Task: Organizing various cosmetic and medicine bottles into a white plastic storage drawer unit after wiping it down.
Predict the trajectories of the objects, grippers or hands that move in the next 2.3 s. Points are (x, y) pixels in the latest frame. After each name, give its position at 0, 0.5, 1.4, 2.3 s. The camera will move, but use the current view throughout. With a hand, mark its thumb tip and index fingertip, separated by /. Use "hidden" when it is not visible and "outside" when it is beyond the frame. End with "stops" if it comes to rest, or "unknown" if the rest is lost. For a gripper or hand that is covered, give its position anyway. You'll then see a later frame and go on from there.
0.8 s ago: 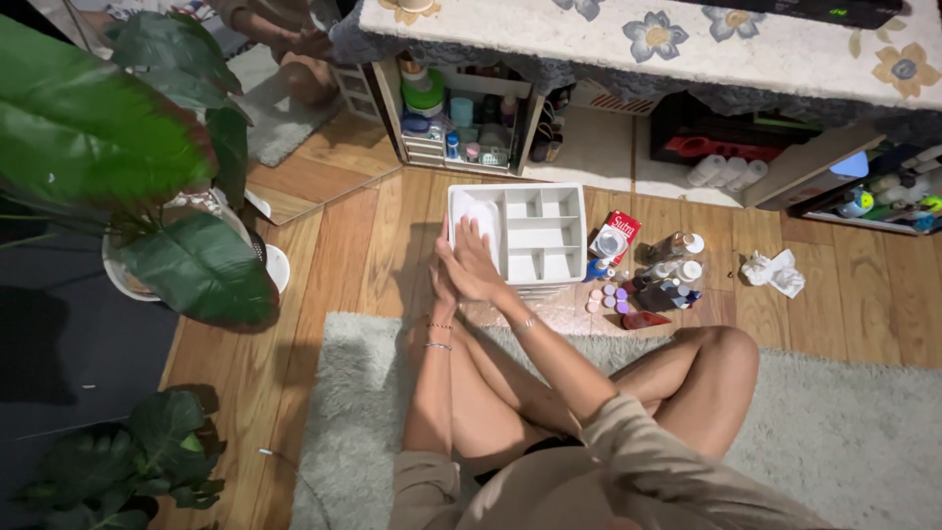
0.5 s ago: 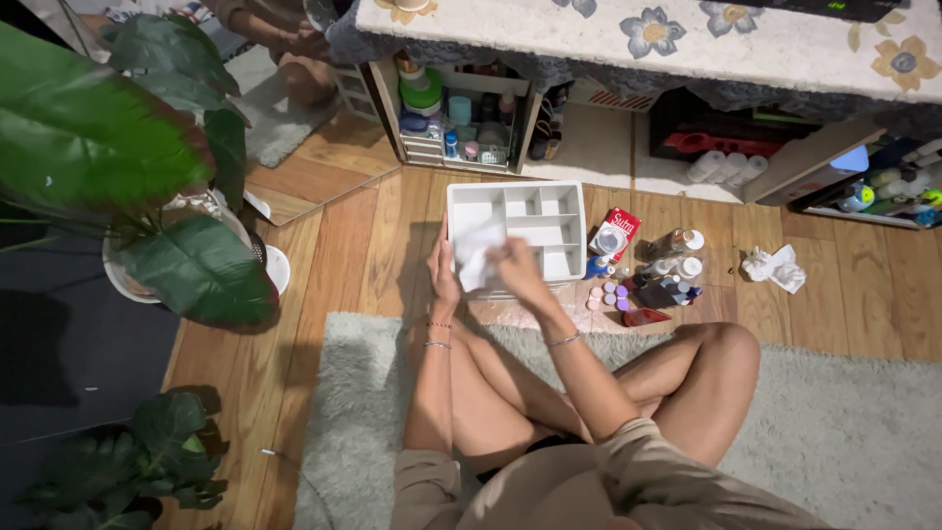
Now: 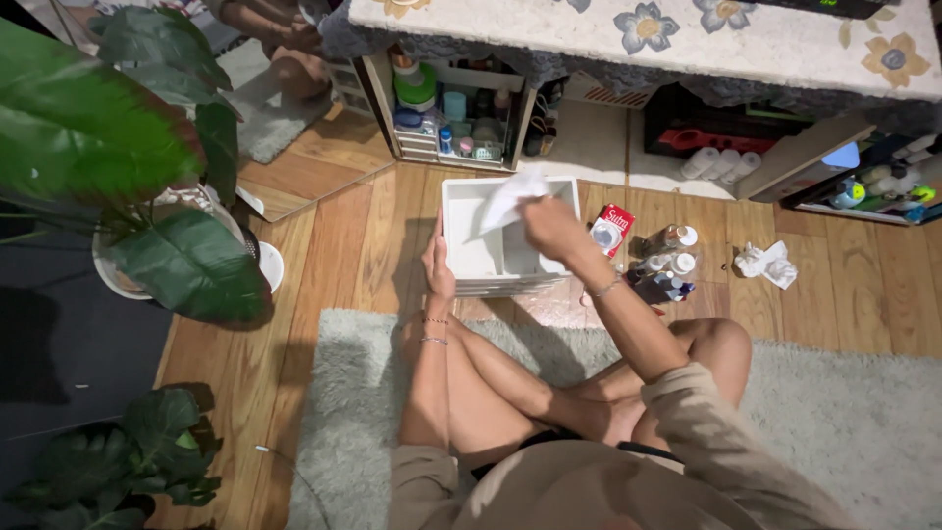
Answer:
white cleaning wipe: (511, 199) (505, 193) (519, 192) (558, 171)
right hand: (541, 218)/(517, 207) (487, 215)/(510, 208) (483, 200)/(519, 229) (541, 199)/(553, 194)

